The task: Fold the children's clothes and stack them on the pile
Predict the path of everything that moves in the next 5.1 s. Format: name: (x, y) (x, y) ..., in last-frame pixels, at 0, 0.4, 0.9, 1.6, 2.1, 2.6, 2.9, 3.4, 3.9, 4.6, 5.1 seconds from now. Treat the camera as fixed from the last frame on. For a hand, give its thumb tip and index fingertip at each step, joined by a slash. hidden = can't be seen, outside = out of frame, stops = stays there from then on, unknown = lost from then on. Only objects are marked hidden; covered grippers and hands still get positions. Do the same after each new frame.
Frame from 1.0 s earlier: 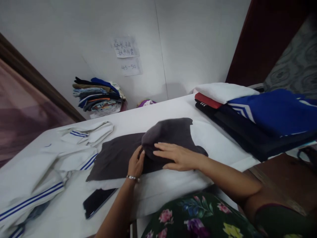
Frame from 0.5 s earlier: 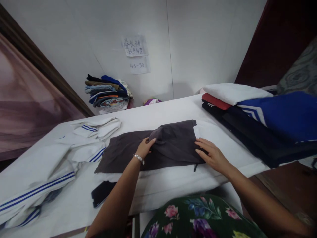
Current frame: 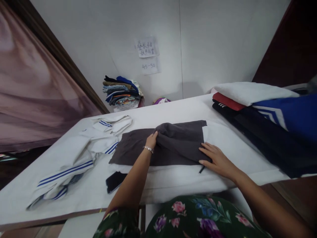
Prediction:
left hand: (158, 130)/(160, 133) (154, 123)/(159, 122) (152, 133)/(151, 132) (169, 137)/(168, 130) (157, 135)/(160, 132) (178, 152)/(179, 150) (205, 177)/(201, 171) (177, 161)/(177, 164) (175, 158)/(174, 160) (152, 139)/(152, 138) (154, 134)/(149, 135)
right hand: (202, 161)/(198, 149) (203, 163)/(198, 149) (202, 163)/(196, 152) (195, 159)/(190, 151) (188, 166)/(185, 152) (220, 158)/(214, 154) (210, 172)/(204, 169) (208, 168)/(201, 158) (199, 150)/(196, 149) (198, 154)/(192, 145) (188, 132)/(189, 126)

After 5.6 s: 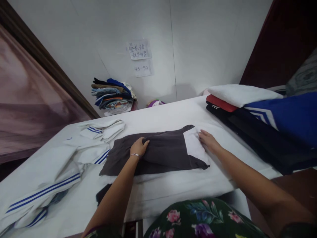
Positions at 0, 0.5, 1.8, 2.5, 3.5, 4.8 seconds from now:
grey and white hooded jacket: (157, 153) (159, 154) (185, 151) stops
left hand: (148, 141)/(145, 139) (148, 144)/(146, 139) (172, 137)/(169, 143) (173, 131)/(177, 131) (176, 137)/(180, 139) (176, 137)/(173, 135)
right hand: (198, 133)/(199, 128) (195, 141)/(193, 140) (181, 162)/(177, 144) (188, 159)/(182, 154) (189, 136)/(191, 138) (179, 158)/(172, 154)

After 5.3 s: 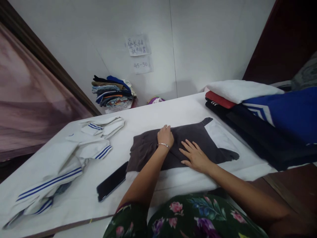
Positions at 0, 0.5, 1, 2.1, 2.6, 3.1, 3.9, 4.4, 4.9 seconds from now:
grey and white hooded jacket: (179, 147) (177, 147) (177, 148) (179, 149) (179, 149) (179, 149) (180, 146) (200, 135) (214, 144)
left hand: (175, 132)/(175, 127) (184, 138)/(180, 130) (183, 138)/(179, 130) (184, 138)/(179, 130) (153, 136)/(149, 132) (142, 140)/(140, 145) (148, 133)/(145, 124) (207, 112)/(205, 102) (231, 104)/(228, 102)
right hand: (182, 162)/(179, 150) (187, 143)/(189, 133) (201, 131)/(204, 122) (196, 127)/(199, 122) (183, 145)/(181, 135) (183, 145)/(181, 136) (176, 153)/(174, 142) (193, 144)/(189, 136) (231, 128)/(219, 125)

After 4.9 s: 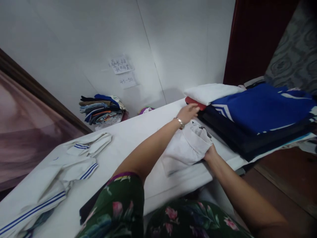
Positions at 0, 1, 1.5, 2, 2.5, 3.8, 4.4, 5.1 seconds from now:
grey and white hooded jacket: (189, 147) (185, 147) (186, 148) (185, 149) (185, 149) (184, 143) (170, 154) (171, 154)
right hand: (201, 129)/(192, 128) (172, 145)/(171, 129) (182, 141)/(187, 134) (181, 130)/(182, 125) (181, 129)/(183, 125) (199, 139)/(202, 132) (178, 149)/(181, 134) (165, 140)/(166, 135)

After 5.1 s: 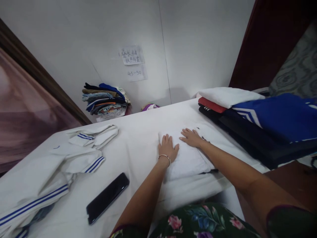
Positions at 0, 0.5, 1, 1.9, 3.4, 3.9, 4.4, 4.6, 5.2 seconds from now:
left hand: (177, 144)/(172, 137) (176, 143)/(170, 136) (165, 140)/(165, 142) (168, 145)/(169, 145) (170, 146)/(166, 145) (173, 138)/(168, 135) (167, 140)/(165, 135) (175, 167)/(169, 152) (167, 186)/(174, 164)
right hand: (180, 138)/(180, 134) (188, 138)/(189, 131) (204, 142)/(208, 136) (206, 147)/(205, 134) (188, 146)/(187, 138) (187, 145)/(187, 138) (198, 147)/(195, 137) (211, 172)/(204, 153) (217, 166)/(205, 157)

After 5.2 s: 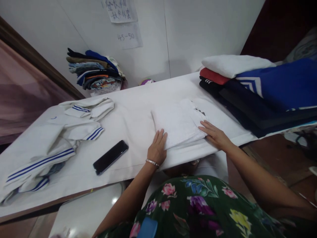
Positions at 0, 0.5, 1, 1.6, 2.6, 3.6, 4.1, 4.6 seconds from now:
left hand: (161, 150)/(168, 133) (159, 145)/(160, 131) (157, 112)/(151, 109) (153, 122)/(153, 121) (152, 131)/(158, 120) (151, 132)/(155, 118) (153, 124)/(162, 120) (150, 127)/(160, 120)
right hand: (208, 135)/(198, 128) (210, 125)/(207, 118) (203, 121)/(205, 113) (193, 102)/(189, 92) (189, 143)/(190, 126) (184, 145)/(177, 132) (188, 145)/(176, 135) (173, 116)/(173, 105)

